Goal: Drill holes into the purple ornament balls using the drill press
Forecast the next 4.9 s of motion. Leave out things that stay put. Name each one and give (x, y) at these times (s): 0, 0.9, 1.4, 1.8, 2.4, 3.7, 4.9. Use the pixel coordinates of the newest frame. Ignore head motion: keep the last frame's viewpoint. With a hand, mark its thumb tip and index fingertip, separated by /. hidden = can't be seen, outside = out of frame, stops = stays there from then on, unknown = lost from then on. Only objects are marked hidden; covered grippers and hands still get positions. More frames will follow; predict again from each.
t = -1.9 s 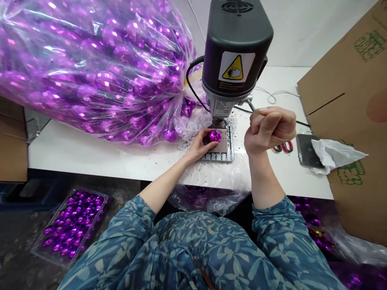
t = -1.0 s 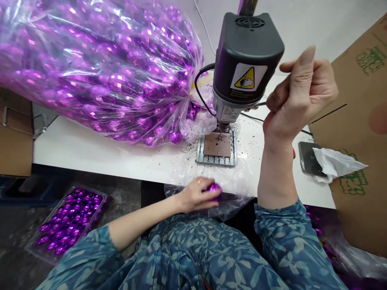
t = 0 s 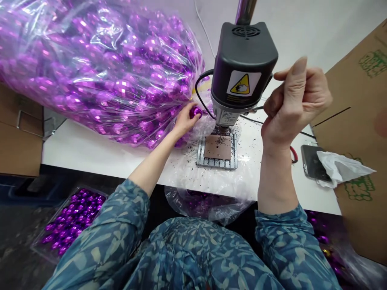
purple ornament ball: (196, 113) (211, 139) (216, 140) (218, 143) (219, 143) (219, 144) hidden
metal drill press lever: (259, 108) (256, 110) (257, 111) (256, 111) (256, 111) (256, 119) hidden
left hand: (201, 118)/(199, 108) (210, 138)/(206, 134) (218, 143)/(212, 137) (221, 150)/(217, 138) (222, 151)/(218, 138) (222, 151)/(217, 139) (199, 209)/(195, 201)
right hand: (308, 58)/(273, 82) (310, 65)/(277, 83) (313, 67)/(274, 87) (315, 72)/(275, 88) (298, 79)/(273, 91) (282, 125)/(264, 122) unknown

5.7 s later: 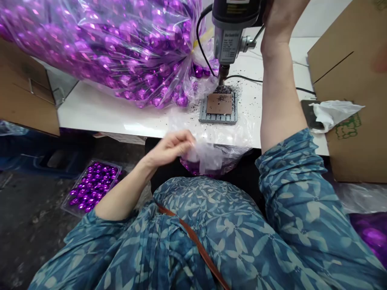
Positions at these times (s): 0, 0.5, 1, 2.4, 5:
purple ornament ball: hidden hidden hidden (197, 74) (217, 170)
metal drill press lever: hidden (260, 33) (264, 24) (264, 22) (261, 36)
open clear plastic bag: (210, 158) (210, 157) (214, 148) stops
left hand: (199, 149)/(192, 154) (196, 153)/(192, 152) (204, 91)/(202, 94) (198, 75)/(189, 60) (228, 168)/(226, 166)

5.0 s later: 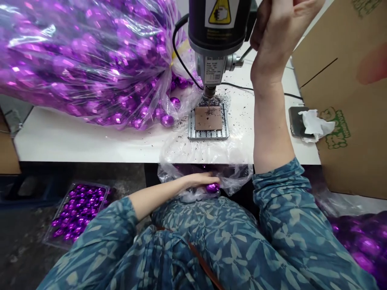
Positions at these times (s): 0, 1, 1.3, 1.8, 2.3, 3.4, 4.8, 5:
purple ornament ball: (175, 104) (197, 117) (200, 112) (207, 111) (210, 113) (209, 112) hidden hidden
purple ornament ball: hidden (175, 104) (175, 104) (175, 104) (175, 104) (175, 104) hidden (182, 89)
metal drill press lever: (246, 53) (247, 51) (246, 51) (247, 49) (246, 50) (241, 64) (243, 47) (244, 46)
left hand: (223, 186)/(220, 181) (195, 112)/(196, 109) (201, 110)/(197, 108) (211, 118)/(205, 107) (216, 121)/(208, 109) (216, 120)/(208, 109) (176, 105)/(182, 103) (185, 95)/(183, 83)
right hand: outside outside outside outside outside/(260, 4) (268, 69)/(251, 75) outside/(264, 4) outside/(264, 6)

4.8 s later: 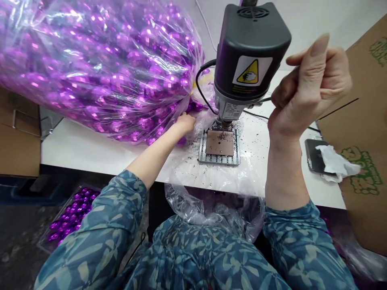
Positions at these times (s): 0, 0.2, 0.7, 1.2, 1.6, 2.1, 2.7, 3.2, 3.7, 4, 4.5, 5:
purple ornament ball: hidden (196, 113) (212, 138) (218, 136) (221, 139) (221, 139) (221, 139) (215, 148) hidden hidden hidden hidden
metal drill press lever: (265, 100) (266, 100) (266, 102) (267, 101) (267, 102) (262, 108) (262, 110) (265, 103) stops
left hand: (189, 126)/(195, 124) (199, 119)/(198, 109) (212, 136)/(209, 133) (220, 139)/(216, 133) (225, 146)/(219, 136) (226, 146)/(219, 135) (225, 147)/(219, 136) (222, 155)/(212, 145) (215, 189)/(216, 188) (197, 139)/(198, 119) (194, 135)/(193, 135) (189, 124)/(194, 115)
right hand: (338, 36)/(288, 68) (335, 38)/(288, 70) (339, 41)/(288, 70) (331, 42)/(287, 72) (332, 45)/(285, 72) (311, 94)/(277, 103) (288, 124)/(265, 121) (332, 44)/(286, 73) (325, 51)/(285, 75) (328, 52)/(282, 76) (323, 56)/(281, 81) (321, 59)/(282, 81)

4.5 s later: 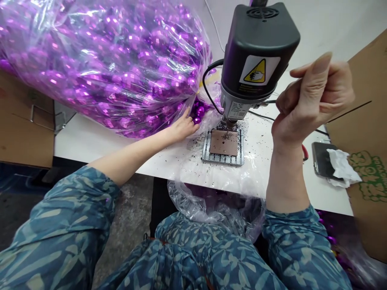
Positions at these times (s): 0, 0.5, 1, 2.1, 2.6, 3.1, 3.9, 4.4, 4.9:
purple ornament ball: hidden hidden (204, 126) (226, 139) (225, 138) (226, 139) (222, 168) hidden hidden
purple ornament ball: hidden hidden hidden (199, 119) (199, 119) (199, 119) (199, 119) (205, 124) (211, 128)
metal drill press lever: (271, 101) (271, 102) (270, 103) (271, 104) (269, 106) (267, 110) (273, 103) stops
left hand: (199, 134)/(198, 134) (194, 123)/(199, 114) (197, 121)/(202, 118) (228, 145)/(224, 133) (229, 146)/(224, 135) (229, 146)/(224, 134) (229, 178)/(223, 164) (205, 120)/(204, 119) (202, 120)/(209, 123)
right hand: (332, 57)/(288, 81) (329, 59)/(289, 81) (330, 62)/(288, 82) (327, 65)/(286, 83) (315, 92)/(284, 100) (296, 116)/(273, 117) (338, 46)/(291, 75) (332, 54)/(291, 79) (332, 58)/(291, 77)

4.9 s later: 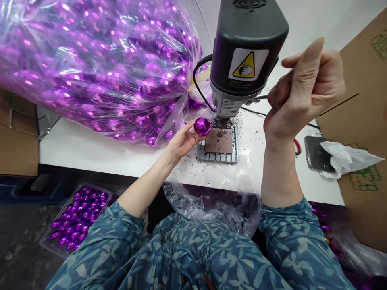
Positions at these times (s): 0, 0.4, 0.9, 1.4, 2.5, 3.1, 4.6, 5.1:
purple ornament ball: (203, 126) (213, 135) (219, 137) (221, 137) (219, 137) hidden hidden hidden
purple ornament ball: hidden hidden hidden hidden hidden hidden (203, 130) (212, 133)
left hand: (194, 118)/(202, 122) (215, 140)/(210, 128) (220, 145)/(219, 132) (224, 145)/(218, 132) (223, 144)/(216, 131) (194, 131)/(204, 128) (194, 121)/(203, 117) (215, 136)/(208, 128)
right hand: (321, 48)/(281, 70) (324, 50)/(279, 71) (325, 53)/(278, 73) (305, 80)/(274, 92) (323, 54)/(281, 76) (326, 24)/(285, 58) (330, 30)/(283, 63) (324, 34)/(282, 63)

